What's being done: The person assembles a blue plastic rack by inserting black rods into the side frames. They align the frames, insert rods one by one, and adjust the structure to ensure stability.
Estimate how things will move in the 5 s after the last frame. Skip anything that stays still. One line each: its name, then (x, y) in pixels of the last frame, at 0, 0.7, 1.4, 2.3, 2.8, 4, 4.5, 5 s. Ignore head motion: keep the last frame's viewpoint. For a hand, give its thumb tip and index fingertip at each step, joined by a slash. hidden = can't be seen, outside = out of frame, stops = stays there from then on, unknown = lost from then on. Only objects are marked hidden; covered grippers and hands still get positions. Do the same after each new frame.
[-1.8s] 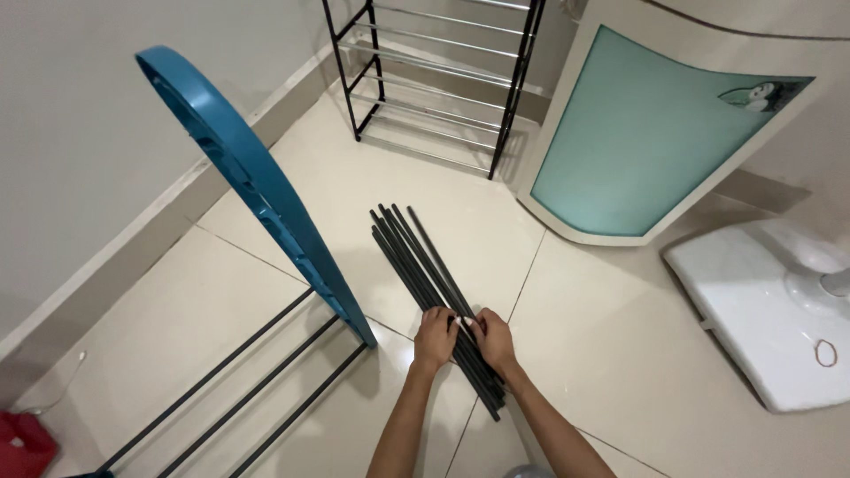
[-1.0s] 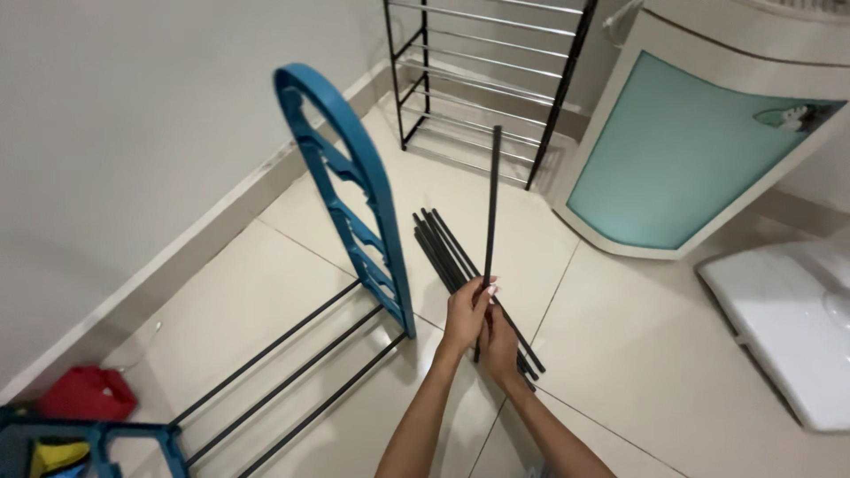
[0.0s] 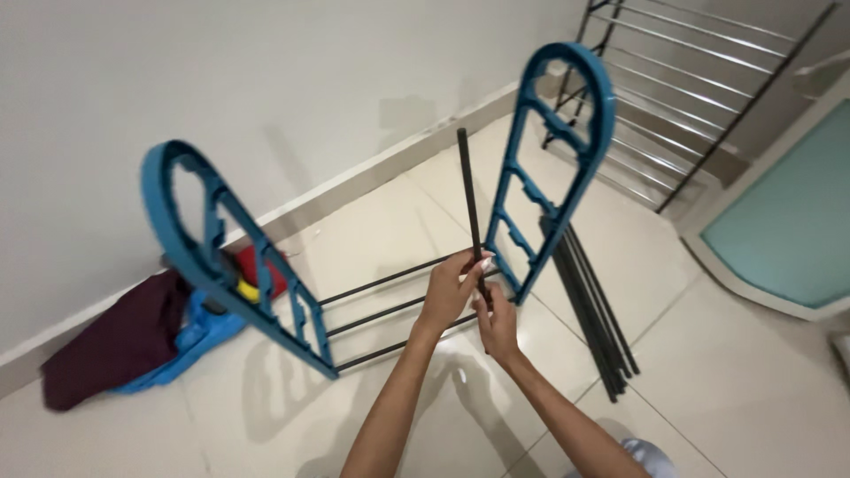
black rod: (477, 250) (436, 292) (439, 294) (450, 284) (445, 280) (446, 287) (448, 284) (447, 280)
blue plastic rack with black crossbars: (398, 285) (409, 282) (435, 302) (447, 323) (450, 309) (455, 325) stops
left hand: (484, 262)/(487, 252) (323, 301)/(284, 290) (312, 311)/(300, 285) (311, 302)/(306, 283) (321, 298)/(310, 282) stops
right hand: (476, 293)/(476, 285) (426, 290)/(428, 281) (410, 291)/(412, 287) (414, 286)/(411, 277) (412, 283)/(408, 275) (407, 287)/(404, 279) (403, 286)/(403, 277) (401, 283)/(400, 276)

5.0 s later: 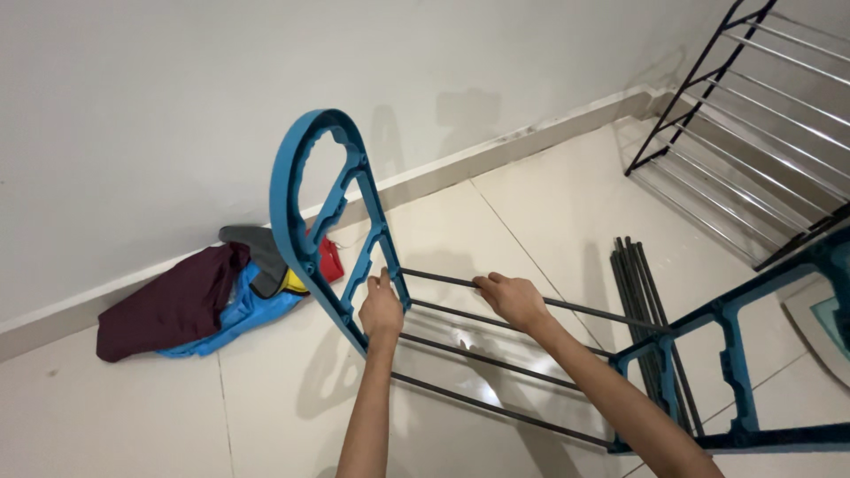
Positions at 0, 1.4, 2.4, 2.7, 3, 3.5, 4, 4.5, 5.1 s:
black rod: (530, 296) (532, 299) (529, 298) (534, 295) (533, 295) (527, 297) (522, 296) (525, 285) (498, 272)
blue plastic rack with black crossbars: (511, 332) (513, 335) (514, 334) (515, 332) (515, 329) (514, 329) (508, 325) (517, 318) (499, 302)
left hand: (387, 292)/(382, 267) (396, 292)/(383, 268) (401, 297)/(380, 270) (402, 300)/(380, 271) (405, 301)/(381, 270) (406, 302)/(381, 272) (437, 299)/(437, 273) (480, 286)/(491, 274) (487, 278)/(483, 270)
right hand: (479, 290)/(477, 282) (483, 292)/(474, 285) (476, 290)/(476, 286) (479, 287)/(474, 281) (479, 286)/(474, 281) (469, 289)/(471, 284) (513, 298)/(511, 288) (578, 300)/(576, 288) (593, 280)/(603, 261)

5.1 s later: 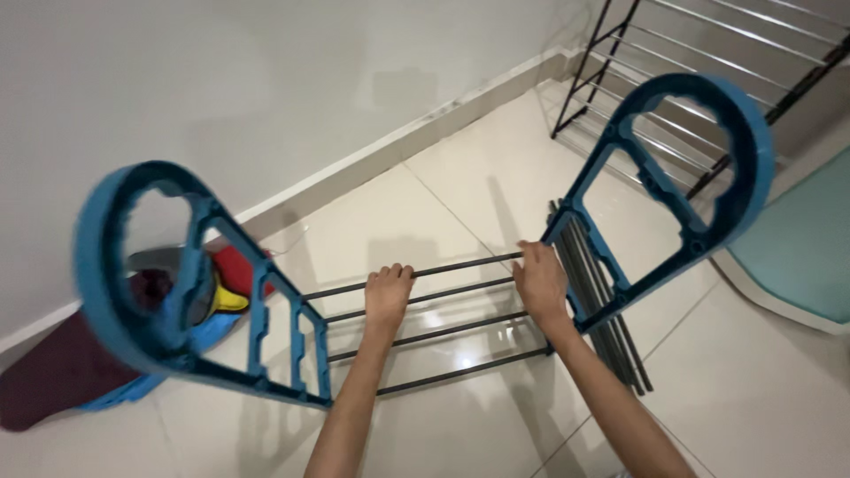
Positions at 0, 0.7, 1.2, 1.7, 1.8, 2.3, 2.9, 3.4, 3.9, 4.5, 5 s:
left hand: (414, 281)/(409, 273) (520, 265)/(533, 250) (517, 260)/(528, 247) (518, 260)/(525, 247) (519, 260)/(525, 247) (519, 263)/(526, 247) (519, 265)/(527, 249) (520, 263)/(525, 249) (519, 263)/(528, 251) (516, 265)/(525, 247) (505, 267)/(518, 247)
right hand: (514, 265)/(520, 245) (554, 258)/(567, 248) (550, 254)/(568, 245) (550, 255)/(564, 245) (550, 254)/(561, 246) (552, 258)/(566, 255) (551, 257)/(566, 254) (548, 258)/(562, 254) (549, 260)/(557, 258) (553, 258)/(563, 246) (550, 259)/(559, 244)

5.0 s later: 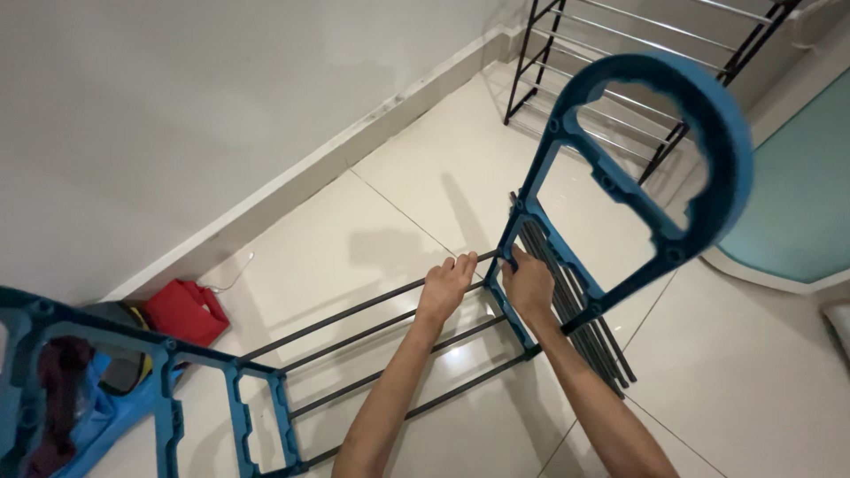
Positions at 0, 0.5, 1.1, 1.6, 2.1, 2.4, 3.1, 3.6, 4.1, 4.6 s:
black rod: (369, 303) (370, 300) (373, 293) (380, 296) (375, 293) (380, 307) (373, 285) stops
blue plastic rack with black crossbars: (384, 336) (385, 333) (384, 329) (388, 331) (386, 330) (387, 344) (385, 319) stops
left hand: (460, 275)/(470, 252) (466, 273)/(473, 252) (441, 277)/(435, 264) (434, 278)/(429, 269) (433, 276)/(429, 272) (433, 284)/(434, 279) (453, 379)/(441, 332) (443, 378)/(419, 335) (444, 374)/(424, 335) (499, 373)/(503, 343)
right hand: (503, 261)/(511, 244) (506, 261)/(515, 246) (508, 260)/(520, 240) (507, 258)/(522, 244) (508, 260)/(520, 244) (511, 270)/(524, 252) (459, 368)/(457, 328) (447, 366)/(446, 327) (454, 361)/(455, 325) (515, 371)/(513, 338)

